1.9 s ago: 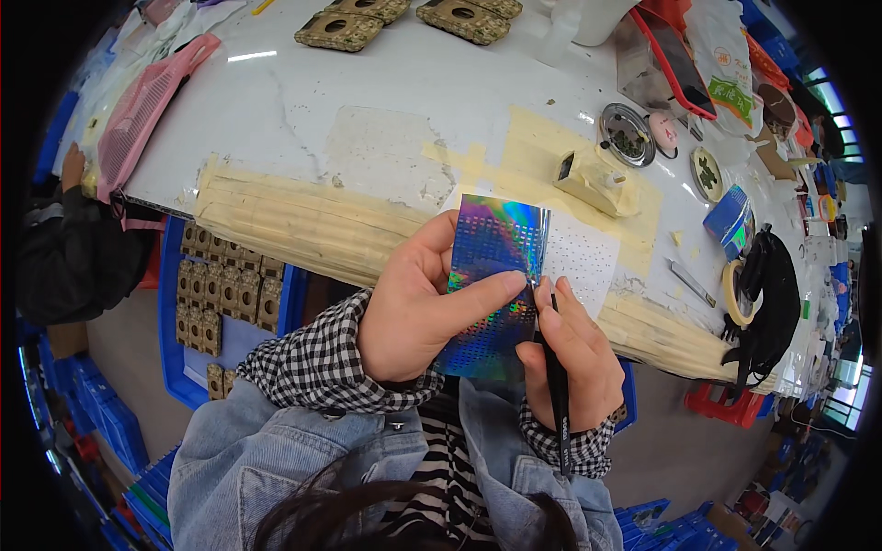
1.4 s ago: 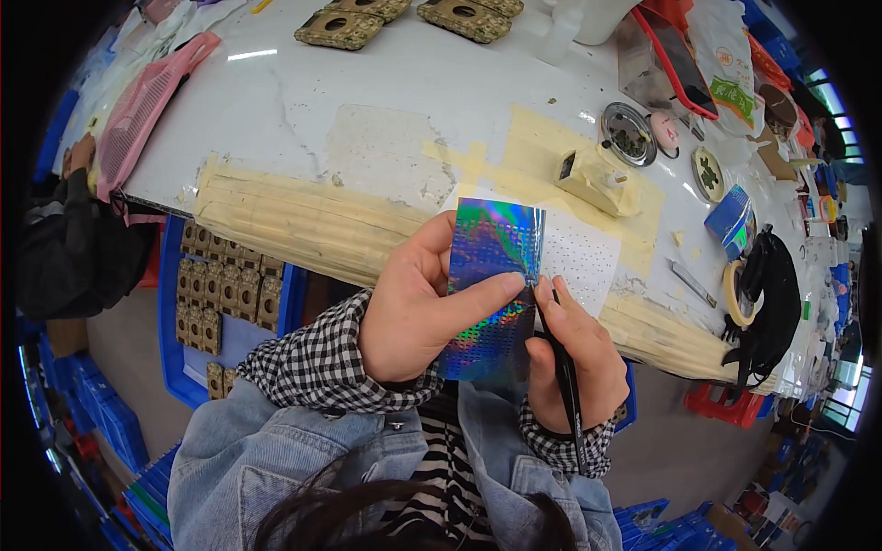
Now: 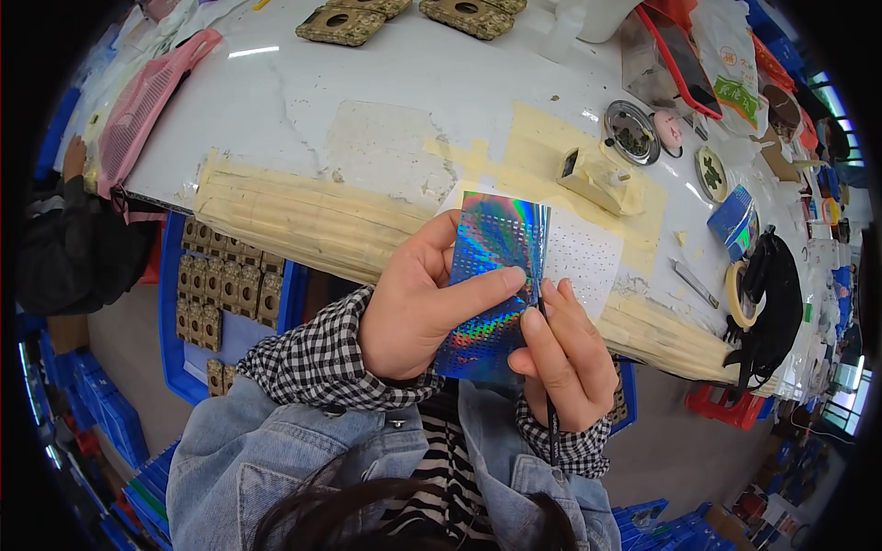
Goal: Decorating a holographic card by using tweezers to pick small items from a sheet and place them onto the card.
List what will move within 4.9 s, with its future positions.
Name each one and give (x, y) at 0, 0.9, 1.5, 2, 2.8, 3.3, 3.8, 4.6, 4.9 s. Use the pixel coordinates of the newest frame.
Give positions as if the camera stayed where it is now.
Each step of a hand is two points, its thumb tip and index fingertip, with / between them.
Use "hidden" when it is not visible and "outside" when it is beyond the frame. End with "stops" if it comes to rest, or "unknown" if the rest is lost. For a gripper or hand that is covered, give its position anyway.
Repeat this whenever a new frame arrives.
blue holographic sticker sheet: (493, 285) (456, 231) (474, 249) (488, 264) (496, 285) stops
black tweezers: (549, 379) (569, 389) (571, 395) (602, 391) (565, 378) (566, 379) (563, 377) (552, 382) (552, 381)
left hand: (514, 275)/(512, 225) (436, 209)/(449, 176) unknown
right hand: (499, 354)/(521, 314) (544, 346)/(557, 319) (562, 344)/(562, 326) (551, 361)/(594, 329) (523, 331)/(549, 307) (524, 331)/(550, 306) (521, 329)/(546, 304) (509, 340)/(524, 313) (507, 341)/(522, 314)

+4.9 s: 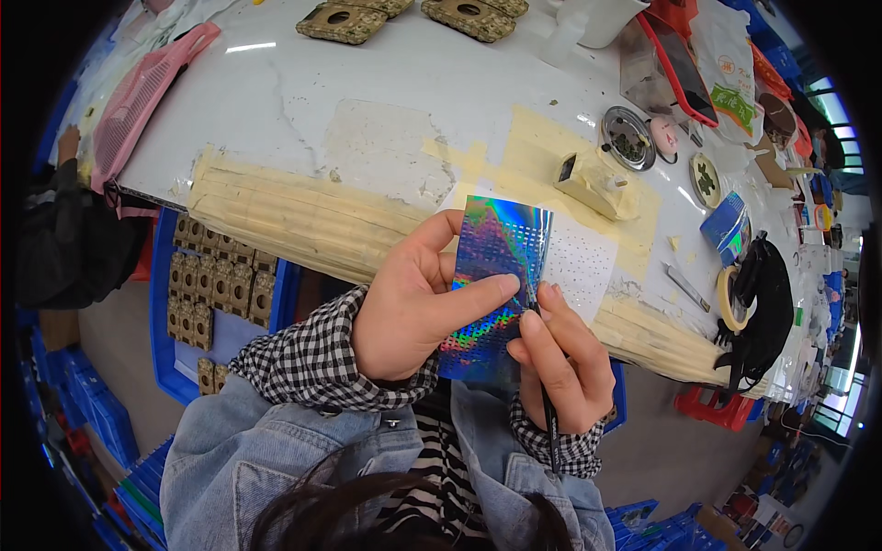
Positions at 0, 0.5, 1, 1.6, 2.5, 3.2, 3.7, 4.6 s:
blue holographic sticker sheet: (496, 287) (493, 287) (494, 286) (496, 285) (496, 285) (494, 284) (493, 285) (447, 232)
black tweezers: (547, 383) (546, 383) (547, 383) (550, 382) (547, 382) (542, 381) (544, 381) (587, 395)
left hand: (501, 286)/(506, 220) (500, 284)/(504, 218) (502, 284)/(504, 215) (506, 280)/(502, 223) (502, 286)/(504, 218) (504, 279)/(502, 226) (504, 279)/(499, 226) (429, 218)/(428, 170)
right hand: (502, 342)/(518, 316) (506, 340)/(518, 315) (502, 342)/(520, 315) (504, 342)/(522, 311) (504, 343)/(519, 315) (502, 339)/(517, 314) (502, 339)/(517, 312) (550, 354)/(573, 331)

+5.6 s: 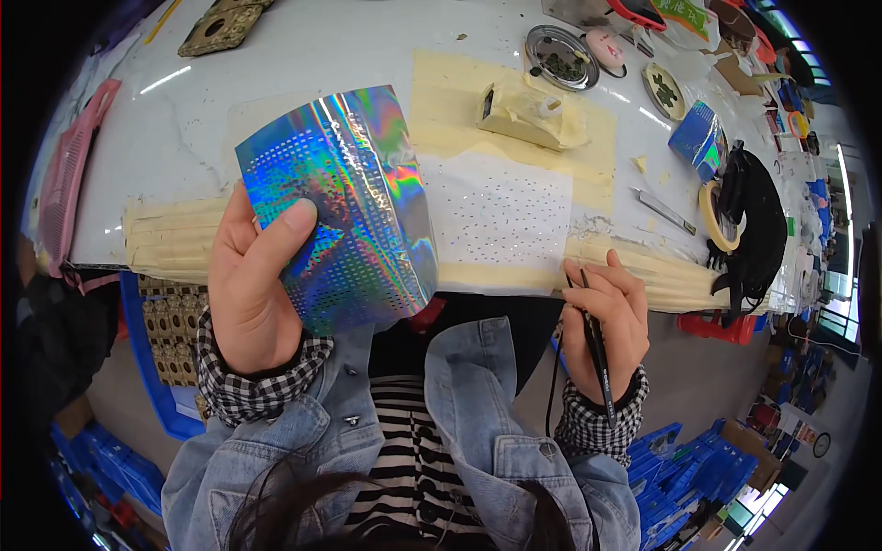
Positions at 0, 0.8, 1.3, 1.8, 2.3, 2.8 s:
blue holographic sticker sheet: (342, 214) (429, 264) (427, 266) (427, 266) (426, 262) (421, 257)
black tweezers: (595, 346) (525, 363) (523, 359) (519, 355) (507, 363) (512, 358)
left hand: (299, 208)/(327, 154) (441, 260)/(422, 195) (439, 260)/(416, 194) (436, 259)/(419, 191) (439, 246)/(429, 187) (432, 236)/(419, 180)
right hand: (566, 305)/(571, 288) (465, 324)/(490, 288) (463, 322)/(485, 281) (460, 317)/(480, 276) (451, 326)/(453, 296) (453, 321)/(454, 285)

